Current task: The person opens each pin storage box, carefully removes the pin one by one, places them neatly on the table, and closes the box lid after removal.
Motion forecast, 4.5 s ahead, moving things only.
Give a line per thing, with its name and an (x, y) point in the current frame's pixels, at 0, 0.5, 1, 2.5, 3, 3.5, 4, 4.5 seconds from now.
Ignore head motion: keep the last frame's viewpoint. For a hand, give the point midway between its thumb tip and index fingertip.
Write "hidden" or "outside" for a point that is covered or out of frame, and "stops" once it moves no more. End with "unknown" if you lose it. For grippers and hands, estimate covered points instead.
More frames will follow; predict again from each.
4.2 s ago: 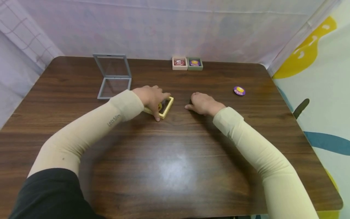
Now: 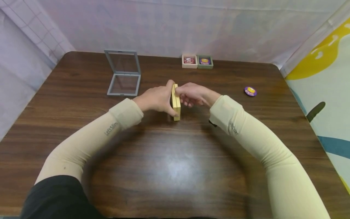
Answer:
yellow hinged pin box with clear windows: (176, 102) (176, 103) (178, 103) (180, 102) (185, 103) (184, 106) stops
right hand: (178, 97) (176, 98) (177, 99) (180, 90) (194, 94) (201, 106) (201, 109) (198, 109)

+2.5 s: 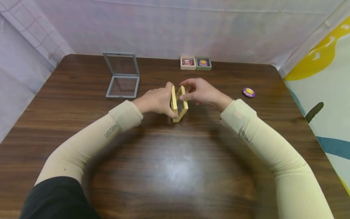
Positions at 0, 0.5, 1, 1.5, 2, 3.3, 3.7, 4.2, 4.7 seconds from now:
round yellow pin: hidden (181, 110) (183, 113) (183, 113) (183, 113) (190, 107) (209, 92) (245, 84) (272, 75)
right hand: (178, 91) (192, 96) (200, 107) (199, 111) (197, 110) (185, 105) (204, 91) (241, 82) (267, 75)

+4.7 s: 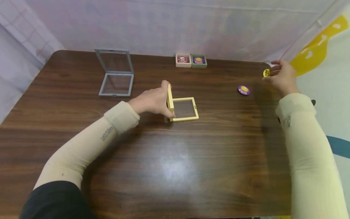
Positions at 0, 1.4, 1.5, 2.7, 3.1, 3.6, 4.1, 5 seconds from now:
round yellow pin: (267, 73) (253, 90) stops
left hand: (171, 103) (171, 102) (170, 102) (171, 102) (171, 102) (171, 113) (168, 100) (168, 100)
right hand: (262, 74) (250, 91) (250, 90) (178, 111) (178, 112) (176, 117) (177, 127) (176, 128)

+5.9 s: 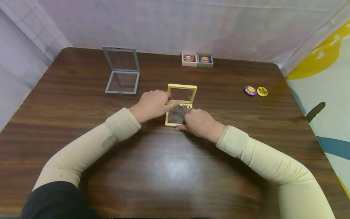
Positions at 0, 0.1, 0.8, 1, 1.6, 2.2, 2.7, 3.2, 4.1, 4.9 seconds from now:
yellow hinged pin box with clear windows: (180, 104) (180, 104) (181, 103) (181, 104) (176, 100) (163, 86) (154, 77) (151, 74) stops
left hand: (173, 105) (176, 109) (187, 120) (189, 121) (184, 116) (170, 102) (163, 92) (158, 89) (156, 87) (179, 106)
right hand: (182, 126) (181, 125) (192, 117) stops

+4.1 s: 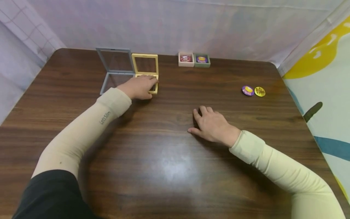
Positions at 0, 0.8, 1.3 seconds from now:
left hand: (153, 89) (176, 108) (177, 111)
right hand: (189, 120) (188, 89) (198, 55)

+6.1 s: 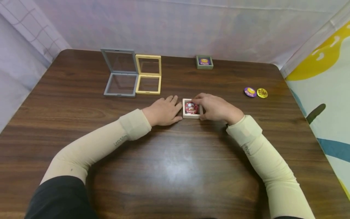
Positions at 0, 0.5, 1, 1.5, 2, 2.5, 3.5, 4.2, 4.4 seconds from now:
small pale pink box with red pin: (192, 108) (190, 113) (185, 114) (184, 114) (184, 115) (186, 117) (185, 117) (183, 114) (184, 114)
left hand: (181, 110) (183, 112) (180, 114) (179, 114) (180, 115) (187, 113) (184, 121) (181, 118) (182, 117)
right hand: (194, 110) (190, 113) (192, 119) (192, 118) (189, 116) (189, 111) (192, 115) (192, 111) (192, 109)

